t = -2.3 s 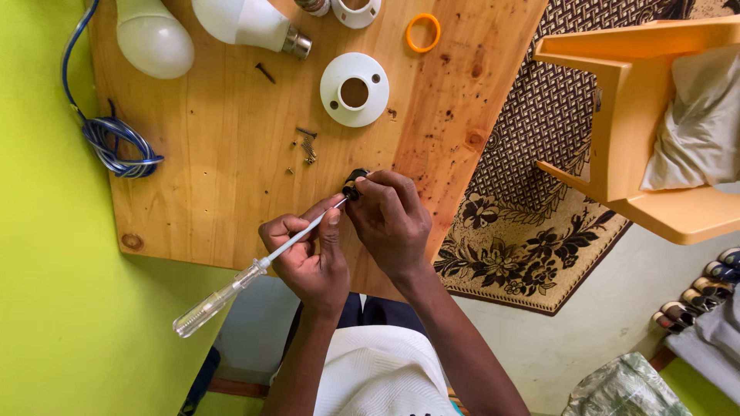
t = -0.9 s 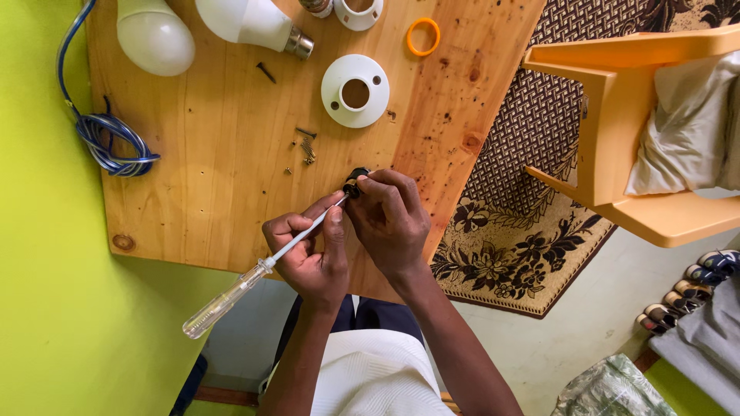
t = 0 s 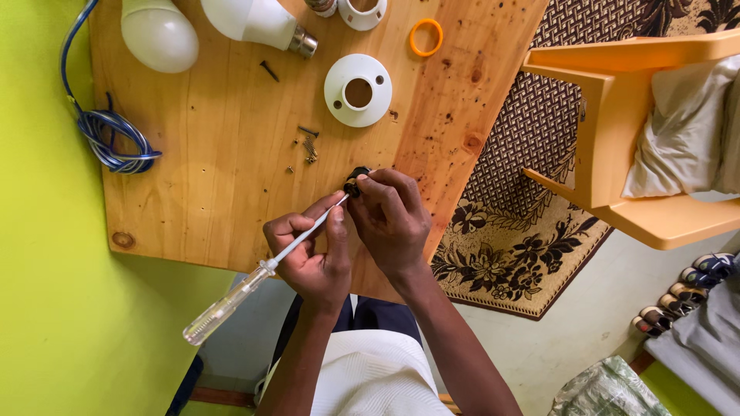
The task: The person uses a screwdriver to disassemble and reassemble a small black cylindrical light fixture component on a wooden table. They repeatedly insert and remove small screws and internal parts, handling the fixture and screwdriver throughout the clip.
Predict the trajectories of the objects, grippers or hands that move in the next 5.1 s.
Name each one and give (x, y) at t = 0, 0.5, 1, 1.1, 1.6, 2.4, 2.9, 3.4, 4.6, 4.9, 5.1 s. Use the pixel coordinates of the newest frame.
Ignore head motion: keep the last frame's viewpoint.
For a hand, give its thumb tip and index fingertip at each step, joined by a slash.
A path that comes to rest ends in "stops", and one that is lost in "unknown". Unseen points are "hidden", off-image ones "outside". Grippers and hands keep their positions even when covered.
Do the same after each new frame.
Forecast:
clear-handled tester screwdriver: (265, 269) (291, 264) (279, 281) (269, 281) (270, 280) (315, 268) (342, 239) (375, 209) (377, 247) stops
small black cylindrical socket insert: (355, 181) (356, 183) (360, 181) (360, 181) (355, 192) (429, 181) (403, 178) stops
left hand: (338, 212)/(311, 221) (346, 205)/(330, 207) (341, 218)/(319, 223) (336, 219)/(314, 226) (316, 216)/(302, 223) (340, 212)/(339, 201) (357, 186)/(353, 177) (368, 164)/(362, 146) (391, 198)/(390, 180) stops
right hand: (350, 194)/(365, 181) (355, 193)/(363, 182) (355, 195)/(371, 180) (355, 194)/(374, 178) (351, 193)/(364, 179) (443, 187)/(447, 163) (399, 189)/(419, 162) (397, 185)/(414, 164) (395, 182)/(408, 170) stops

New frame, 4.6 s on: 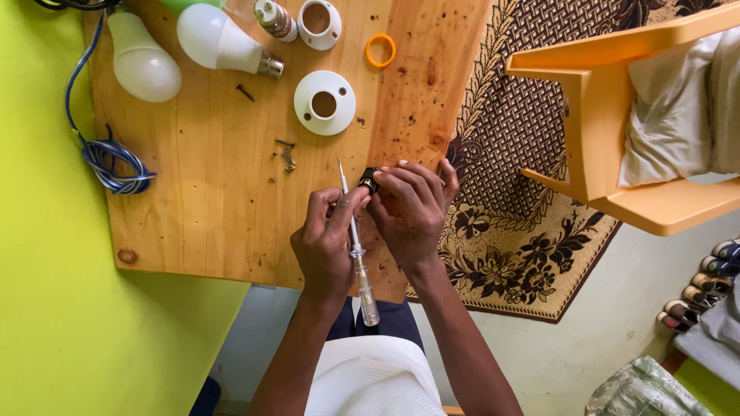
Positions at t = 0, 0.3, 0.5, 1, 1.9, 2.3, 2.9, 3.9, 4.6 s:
clear-handled tester screwdriver: (356, 248) (358, 249) (359, 249) (335, 272) (301, 267) (245, 289) (273, 259) (339, 268) (281, 252)
small black cylindrical socket insert: (369, 180) (369, 180) (369, 179) (371, 182) (385, 167) (364, 175) (366, 172) stops
tiny brass screw: (321, 174) (321, 174) (321, 174) (321, 174) (321, 174) (321, 174) hidden hidden (385, 217)
left hand: (365, 203)/(361, 187) (366, 204)/(363, 186) (369, 204)/(365, 185) (347, 216)/(348, 204) (313, 220)/(311, 202) (256, 240)/(278, 207) (316, 201)/(308, 195) (353, 226)/(335, 225) (373, 247)/(369, 227)
right hand: (371, 190)/(379, 177) (369, 191)/(380, 177) (367, 192)/(380, 177) (374, 191)/(382, 177) (383, 178)/(390, 150) (362, 187)/(378, 165) (362, 185)/(382, 154) (368, 232)/(364, 221) (389, 212)/(380, 207)

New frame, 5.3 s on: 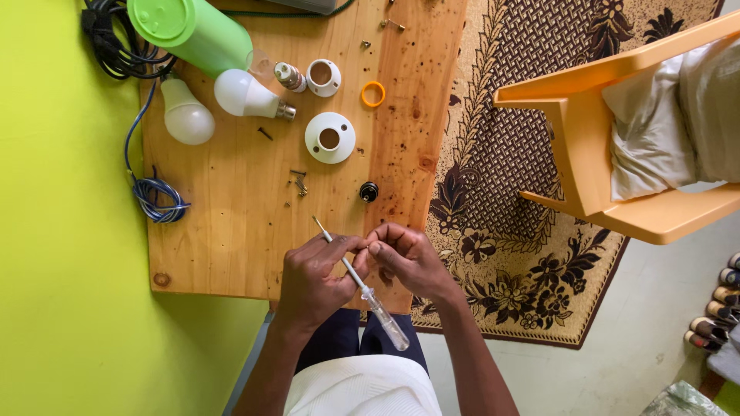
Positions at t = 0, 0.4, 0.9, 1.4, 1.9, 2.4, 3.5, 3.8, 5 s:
clear-handled tester screwdriver: (364, 289) (366, 289) (283, 341) (302, 303) (316, 276) (341, 261) (339, 263) (312, 274) (314, 251)
left hand: (365, 255)/(363, 243) (370, 257)/(363, 251) (347, 299)/(350, 297) (353, 287)/(352, 286) (349, 229)/(346, 227) (356, 215)/(353, 211) (355, 214)/(352, 214) (328, 228)/(335, 224) (340, 205)/(351, 223)
right hand: (374, 245)/(368, 249) (373, 248)/(371, 254) (394, 215)/(396, 216) (394, 214)/(397, 212) (359, 210)/(372, 186) (363, 210)/(372, 196) (366, 203)/(382, 195) (367, 201)/(382, 191) (367, 205)/(379, 189)

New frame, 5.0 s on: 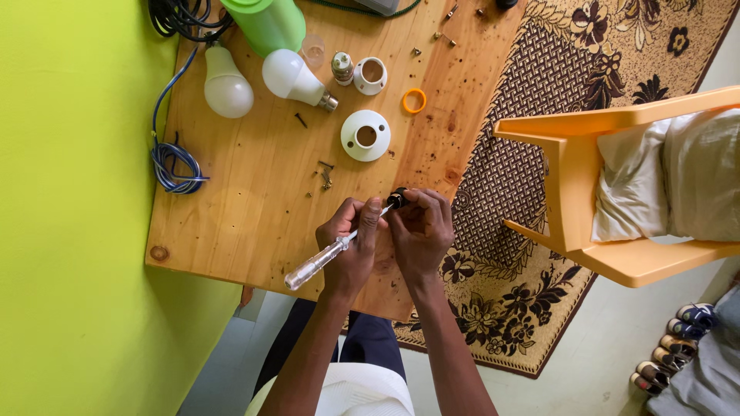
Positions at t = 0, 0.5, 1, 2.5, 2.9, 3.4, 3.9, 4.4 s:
clear-handled tester screwdriver: (341, 244) (346, 249) (330, 254) (304, 251) (277, 272) (270, 278) (347, 310) (350, 311)
small black cylindrical socket insert: (398, 199) (398, 199) (396, 205) (396, 178) stops
left hand: (378, 201)/(380, 221) (379, 204)/(377, 226) (364, 205)/(365, 221) (332, 214)/(328, 208) (308, 228)/(300, 229) (316, 233)/(314, 236) (377, 269)/(377, 260) (385, 271)/(385, 265)
right hand: (392, 206)/(410, 193) (393, 206)/(409, 191) (389, 209)/(402, 191) (397, 194)/(404, 198) (366, 159)/(373, 154) (371, 210)/(372, 201) (412, 232)/(414, 221) (410, 238)/(412, 228)

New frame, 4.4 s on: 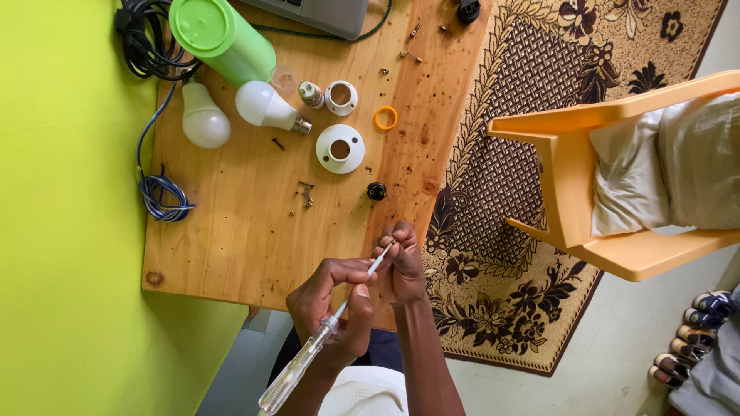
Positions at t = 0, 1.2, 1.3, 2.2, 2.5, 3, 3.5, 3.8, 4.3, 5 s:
clear-handled tester screwdriver: (330, 325) (330, 321) (330, 320) (338, 327) (350, 328) (352, 280) (366, 261) (374, 249) (362, 259) (346, 284)
tiny brass screw: (391, 244) (398, 245) (398, 246) (393, 246) (387, 239) (373, 207) (383, 196) (381, 194) (375, 204) (370, 213)
left hand: (361, 285)/(361, 278) (365, 287)/(369, 281) (365, 287)/(367, 282) (372, 289)/(368, 281) (376, 286)/(369, 280) (385, 241)/(369, 235) (394, 231)/(384, 219) (394, 218)/(387, 209) (387, 234)/(378, 218) (352, 290)/(347, 267)
right hand: (396, 247)/(397, 237) (403, 251)/(402, 243) (404, 253)/(402, 245) (400, 250)/(394, 244) (395, 240)/(386, 240) (384, 211)/(373, 208) (391, 199)/(382, 199) (386, 195)/(379, 196) (383, 206)/(375, 204) (377, 210)/(371, 214)

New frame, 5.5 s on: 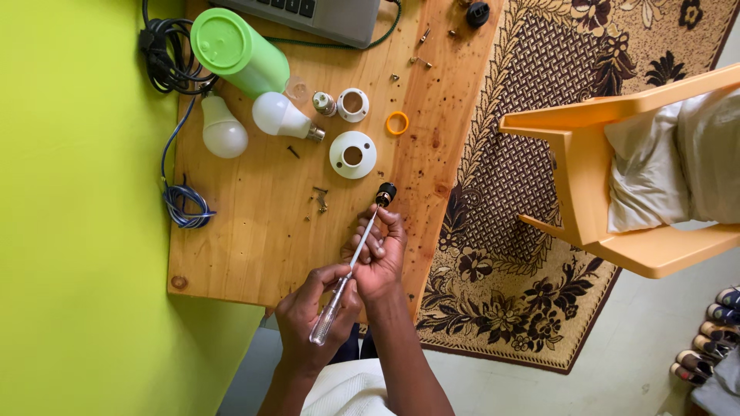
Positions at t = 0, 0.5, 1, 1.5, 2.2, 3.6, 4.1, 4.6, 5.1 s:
clear-handled tester screwdriver: (347, 277) (348, 273) (351, 269) (350, 266) (350, 264) (359, 256) (358, 257) (359, 260) (351, 261)
left hand: (352, 285)/(344, 268) (357, 280)/(349, 262) (358, 277)/(351, 259) (360, 277)/(351, 257) (358, 275)/(351, 256) (365, 265)/(359, 247) (365, 264)/(359, 244) (367, 265)/(358, 246) (359, 268)/(351, 250)
right hand: (384, 208)/(378, 210) (386, 209)/(380, 210) (387, 206)/(379, 207) (387, 205)/(379, 206) (386, 208)/(376, 205) (394, 212)/(416, 188) (387, 202)/(397, 180) (382, 201)/(397, 178) (383, 203)/(401, 189)

